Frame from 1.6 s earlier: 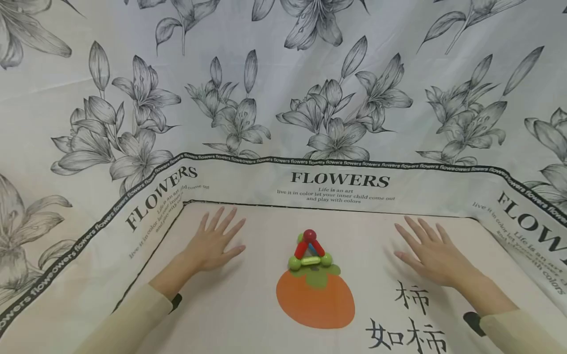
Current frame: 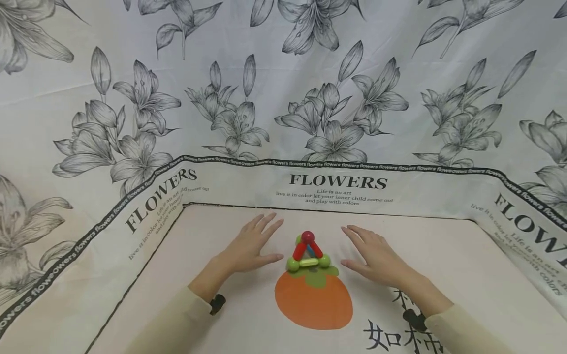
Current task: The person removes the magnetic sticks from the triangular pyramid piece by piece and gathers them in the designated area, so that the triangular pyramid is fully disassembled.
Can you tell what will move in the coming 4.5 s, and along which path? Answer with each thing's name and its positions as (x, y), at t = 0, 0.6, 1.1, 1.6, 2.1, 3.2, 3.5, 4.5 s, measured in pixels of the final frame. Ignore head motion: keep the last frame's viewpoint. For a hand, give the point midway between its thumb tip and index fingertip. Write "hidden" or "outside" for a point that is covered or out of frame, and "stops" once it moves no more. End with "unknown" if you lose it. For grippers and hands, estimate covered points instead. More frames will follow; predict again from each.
red magnetic ball: (307, 237) (307, 237) (308, 237) (308, 237) (298, 234) (277, 256) stops
green magnetic ball: (292, 265) (292, 265) (292, 265) (292, 265) (295, 266) (307, 277) stops
red magnetic stick: (316, 250) (316, 250) (317, 247) (316, 246) (321, 247) (343, 254) (347, 257) (353, 266)
red magnetic stick: (299, 251) (299, 251) (300, 252) (300, 253) (297, 250) (292, 267) stops
yellow-green magnetic stick: (308, 263) (308, 263) (308, 263) (308, 263) (310, 263) (321, 268) stops
left hand: (292, 237) (309, 235) (319, 239) (320, 237) (309, 235) (290, 261) stops
right hand: (349, 244) (328, 246) (322, 249) (320, 249) (326, 251) (350, 256) (355, 259) (345, 250)

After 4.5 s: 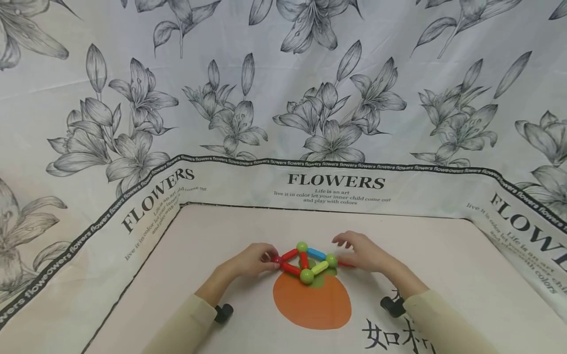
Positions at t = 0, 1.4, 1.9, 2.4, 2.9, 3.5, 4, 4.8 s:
red magnetic ball: (276, 259) (276, 260) (277, 262) (277, 262) (277, 261) (277, 261) (274, 257) (292, 228)
left hand: (288, 263) (289, 262) (289, 264) (289, 265) (289, 263) (289, 263) (286, 258) (301, 230)
right hand: (343, 249) (295, 257) (296, 256) (300, 250) (302, 263) (299, 272) (301, 273) (311, 273)

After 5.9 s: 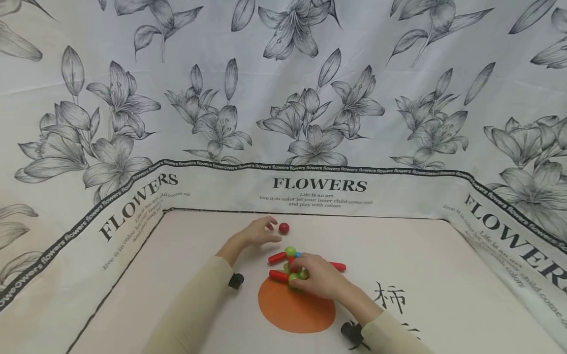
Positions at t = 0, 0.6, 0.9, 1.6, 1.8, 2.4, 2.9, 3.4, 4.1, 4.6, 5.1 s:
red magnetic stick: (277, 258) (277, 258) (277, 256) (278, 255) (278, 256) (275, 256) (244, 248) (212, 239) stops
left hand: (289, 231) (279, 252) (280, 257) (285, 259) (284, 259) (282, 260) (252, 251) (221, 243) (217, 245) (224, 249) (265, 268)
right hand: (298, 277) (300, 265) (301, 251) (298, 250) (298, 251) (298, 252) (298, 251) (298, 251) (301, 249) (312, 255) (305, 270)

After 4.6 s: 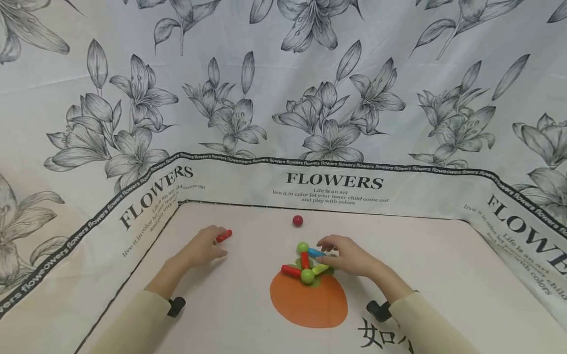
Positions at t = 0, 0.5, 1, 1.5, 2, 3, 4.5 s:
red magnetic stick: (291, 270) (291, 270) (291, 271) (292, 272) (290, 269) (230, 256) (208, 253)
left hand: (238, 242) (277, 263) (297, 272) (298, 273) (297, 271) (239, 259) (218, 250)
right hand: (325, 252) (318, 266) (313, 276) (312, 276) (312, 276) (313, 276) (316, 273)

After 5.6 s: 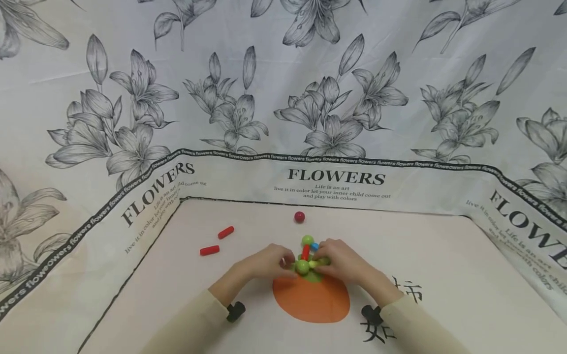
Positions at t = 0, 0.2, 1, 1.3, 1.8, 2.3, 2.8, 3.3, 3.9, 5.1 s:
green magnetic ball: (302, 266) (301, 265) (301, 264) (301, 264) (298, 263) (297, 263) (297, 263) (297, 264) (296, 265) (286, 218)
blue magnetic stick: (315, 246) (315, 246) (314, 246) (315, 248) (317, 249) (319, 251) hidden hidden hidden (326, 257)
left hand: (305, 270) (310, 269) (311, 267) (310, 267) (309, 266) (309, 266) (308, 266) (309, 267) (308, 268) (296, 220)
right hand: (323, 267) (320, 267) (318, 267) (319, 269) (322, 269) (315, 252) (311, 256) (310, 257) (311, 258) (322, 245)

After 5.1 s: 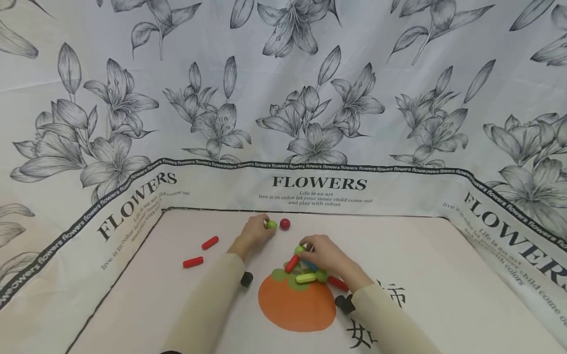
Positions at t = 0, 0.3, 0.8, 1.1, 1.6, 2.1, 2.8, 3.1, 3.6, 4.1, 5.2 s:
red magnetic stick: (291, 264) (291, 263) (292, 263) (292, 261) (294, 258) (293, 258) (279, 259) (253, 251) (205, 237) (191, 240) (191, 244)
left hand: (281, 227) (277, 227) (268, 237) (282, 257) (301, 263) (301, 262) (286, 263) (261, 255) (215, 240) (201, 243) (200, 246)

